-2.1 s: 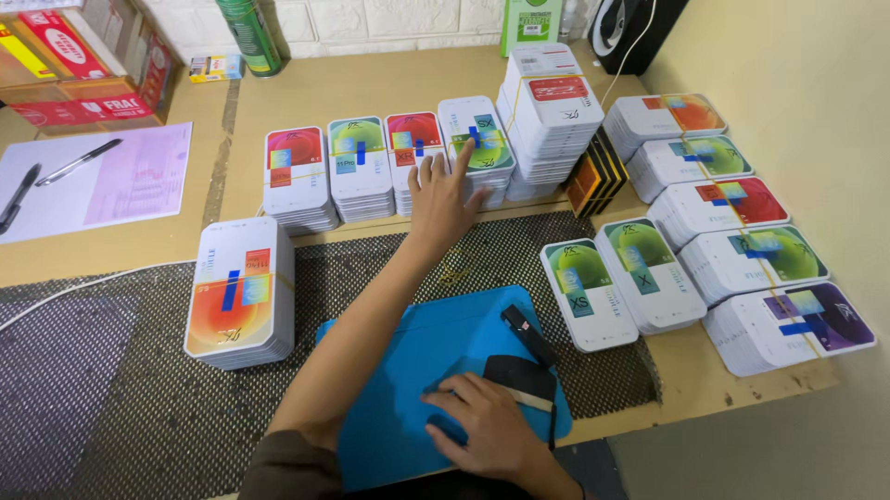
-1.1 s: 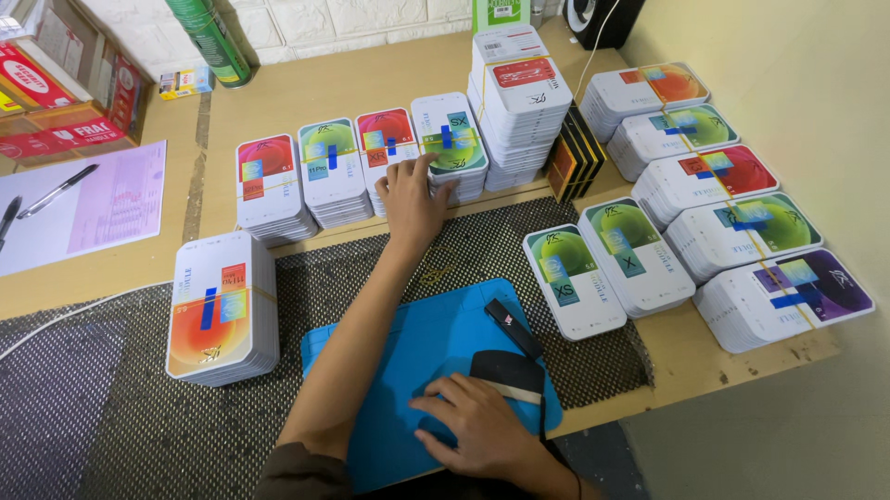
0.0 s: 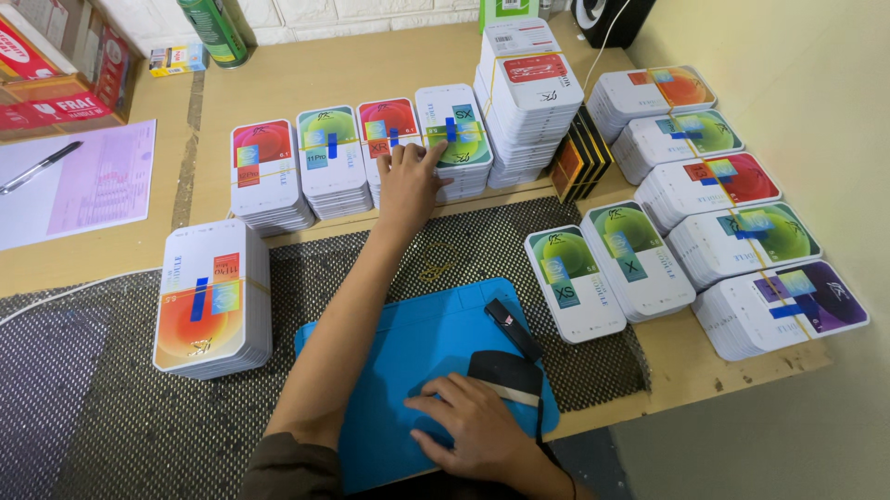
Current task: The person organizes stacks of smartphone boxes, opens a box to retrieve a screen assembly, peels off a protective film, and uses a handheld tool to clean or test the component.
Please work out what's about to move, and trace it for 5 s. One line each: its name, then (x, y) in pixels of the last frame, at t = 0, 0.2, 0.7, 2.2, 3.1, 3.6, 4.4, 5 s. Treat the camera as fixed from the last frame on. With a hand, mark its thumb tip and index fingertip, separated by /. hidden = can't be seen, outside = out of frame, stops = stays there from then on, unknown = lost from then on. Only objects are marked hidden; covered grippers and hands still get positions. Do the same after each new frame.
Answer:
banded bundle of red XR boxes: (530, 78) (530, 78) (530, 78) (530, 78) (515, 97) (495, 124) (383, 354) (399, 367)
left hand: (446, 179)/(442, 142) (445, 180)/(440, 141) (458, 169)/(443, 137) (527, 157)/(538, 86) (507, 172)/(496, 106) (490, 177)/(483, 116) (362, 400)/(338, 318) (392, 422)/(356, 355)
right hand: (411, 432)/(405, 403) (412, 429)/(404, 401) (416, 427)/(407, 399) (420, 430)/(407, 415) (416, 426)/(406, 412) (419, 436)/(404, 409) (403, 407)/(410, 356) (395, 409)/(405, 364)

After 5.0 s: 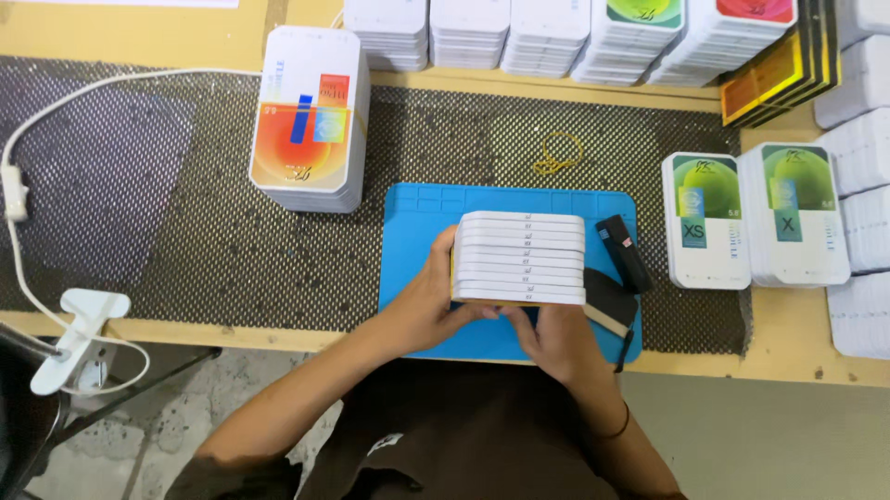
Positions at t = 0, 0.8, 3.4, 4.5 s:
banded bundle of red XR boxes: (519, 260) outside outside outside
banded bundle of red boxes with blue tape: outside outside outside (546, 303)
left hand: (497, 312)/(474, 233) outside outside (440, 377)/(473, 231)
right hand: (500, 300)/(519, 257) (498, 318)/(502, 262) (517, 291)/(504, 272) (534, 360)/(543, 310)

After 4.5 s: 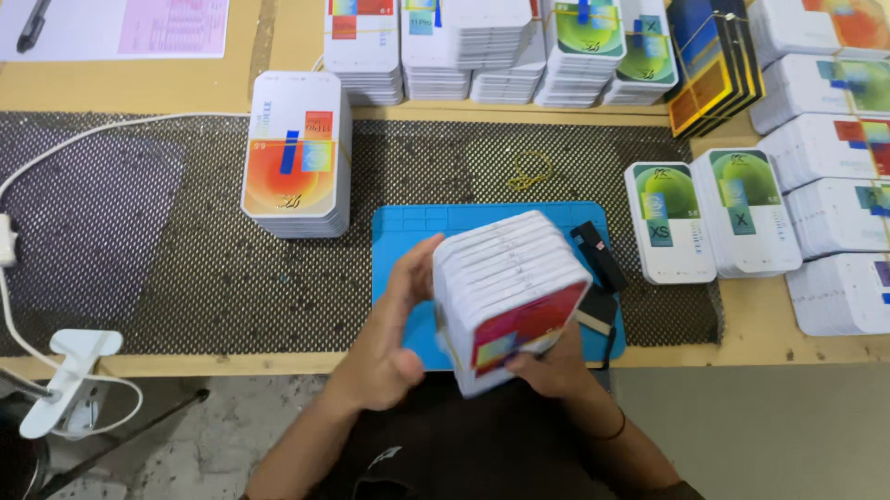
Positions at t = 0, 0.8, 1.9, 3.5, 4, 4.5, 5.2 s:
banded bundle of red boxes with blue tape: (509, 299) (494, 300) outside (402, 4) stops
stack of green X boxes: (642, 56) (642, 56) (642, 56) (642, 56) (648, 22) (652, 32) (667, 26)
green X box lid with blue tape: (644, 44) (644, 44) (644, 44) (644, 44) (644, 18) (648, 29) (663, 26)
left hand: (411, 362)/(438, 239) (484, 341)/(448, 268) outside (667, 111)/(697, 36) (663, 88)/(679, 61) (653, 97)/(672, 79) (676, 74)/(685, 56)
right hand: (510, 360)/(516, 314) (481, 333)/(519, 255) (499, 288)/(488, 263) unknown

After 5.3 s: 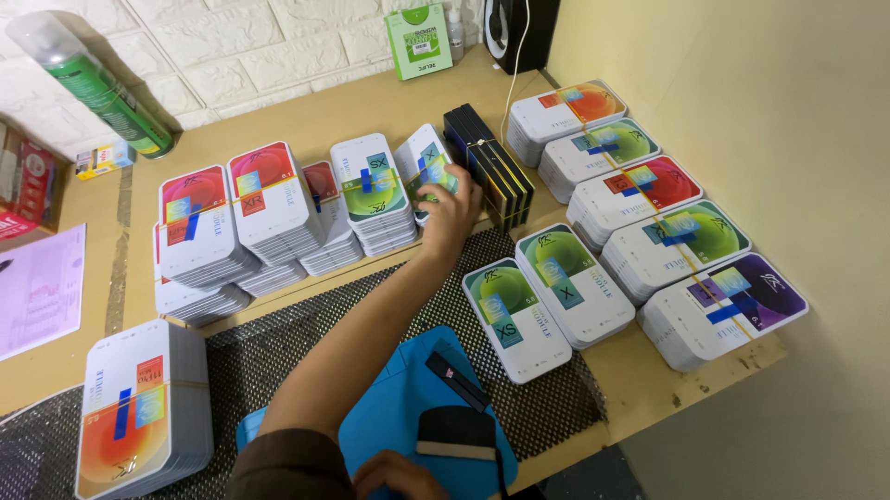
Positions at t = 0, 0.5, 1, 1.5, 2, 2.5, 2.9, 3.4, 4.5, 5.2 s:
stack of green X boxes: (428, 167) (418, 189) (320, 480) (318, 478) (339, 469) outside outside outside outside outside
yellow rubber band: (424, 172) (432, 185) (335, 447) (337, 479) outside outside outside outside (371, 309) (382, 308)
green X box lid with blue tape: (431, 164) hidden hidden hidden hidden outside outside outside outside outside
left hand: (460, 193)/(456, 179) (406, 202)/(374, 176) outside/(243, 481) outside/(272, 464) outside outside outside outside (382, 325)/(367, 326) (318, 345)/(329, 352)
right hand: outside/(357, 498) (369, 497)/(359, 488) (343, 474)/(344, 490) outside/(338, 432) (372, 496)/(370, 433) (372, 486)/(354, 472) outside outside outside outside

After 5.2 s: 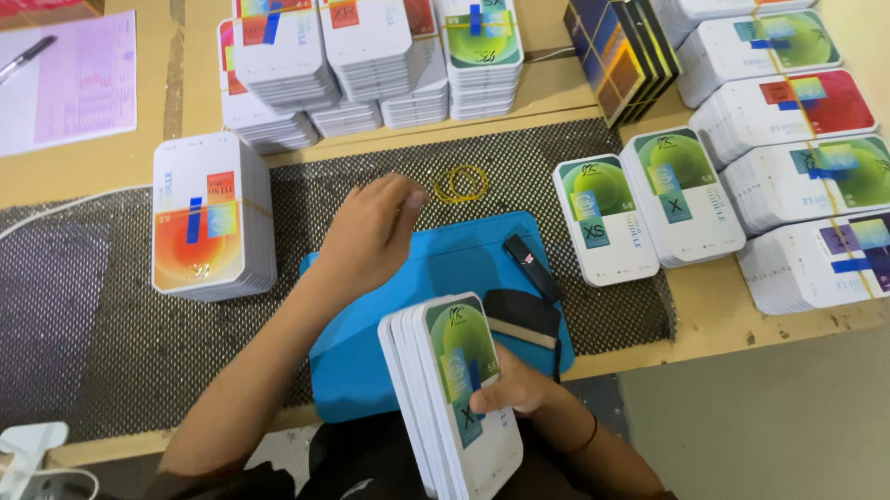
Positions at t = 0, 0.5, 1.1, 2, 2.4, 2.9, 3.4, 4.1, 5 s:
stack of green X boxes: (452, 396) (406, 349) (398, 336) (303, 212) (303, 187) (303, 209) stops
green X box lid with blue tape: (473, 393) hidden hidden (352, 191) (337, 170) (354, 181) (408, 334) (393, 330) (391, 330)
white box tray: hidden hidden hidden hidden hidden (356, 192) (401, 342) (389, 336) (389, 336)
black brush with beige strip: (523, 318) (523, 318) (523, 318) (523, 318) (523, 318) (523, 318) (523, 318) (497, 319) (526, 313)
left hand: (419, 198)/(421, 209) (412, 395)/(372, 313) (402, 380)/(330, 304) (327, 229)/(312, 212) (320, 186)/(318, 206) (290, 189)/(274, 180) (427, 408)/(378, 315) (444, 414)/(369, 326) (453, 400)/(373, 330)
right hand: (469, 400)/(432, 359) (412, 382)/(448, 275) (429, 376)/(440, 299) (354, 243)/(369, 233) (337, 201)/(374, 218) (368, 201)/(391, 224) (437, 376)/(430, 340) (463, 350)/(472, 326) (454, 362)/(448, 356)

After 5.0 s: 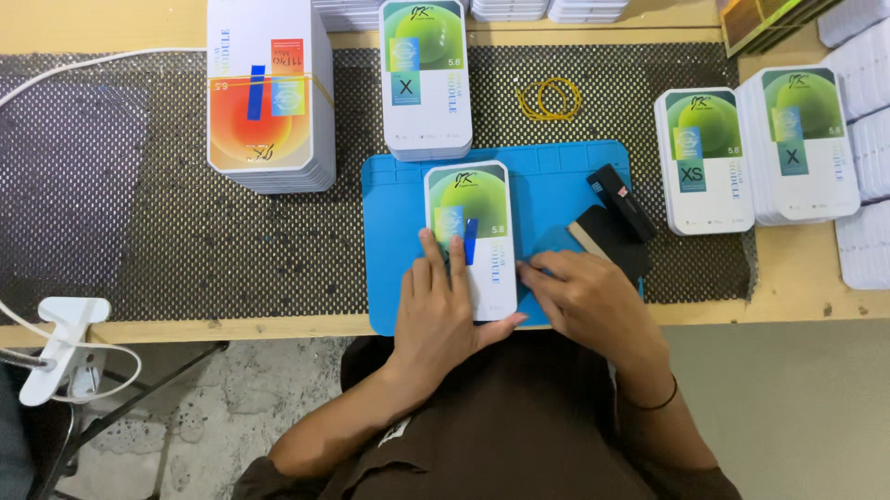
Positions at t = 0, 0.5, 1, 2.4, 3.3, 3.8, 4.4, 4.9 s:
green X box lid with blue tape: (470, 242) (386, 242) (394, 130) (411, 64) (421, 54) stops
white box tray: (470, 246) (471, 245) (464, 251) (485, 252) (522, 76) (523, 100) stops
phone screen assembly: hidden (471, 246) (471, 246) (490, 249) (517, 75) (514, 105) (507, 108) (504, 101)
left hand: (529, 319)/(455, 238) (373, 297)/(359, 262) (408, 208)/(370, 160) (424, 149)/(394, 102) (523, 113)/(504, 99) (549, 69)/(558, 78) (537, 69)/(543, 82) (536, 60)/(543, 59)
right hand: (532, 283)/(525, 277) (496, 325)/(501, 262) (489, 327)/(490, 268) (536, 322)/(552, 311) (551, 152)/(558, 145) (548, 160)/(552, 146) (551, 150)/(564, 148) (549, 150)/(569, 130)

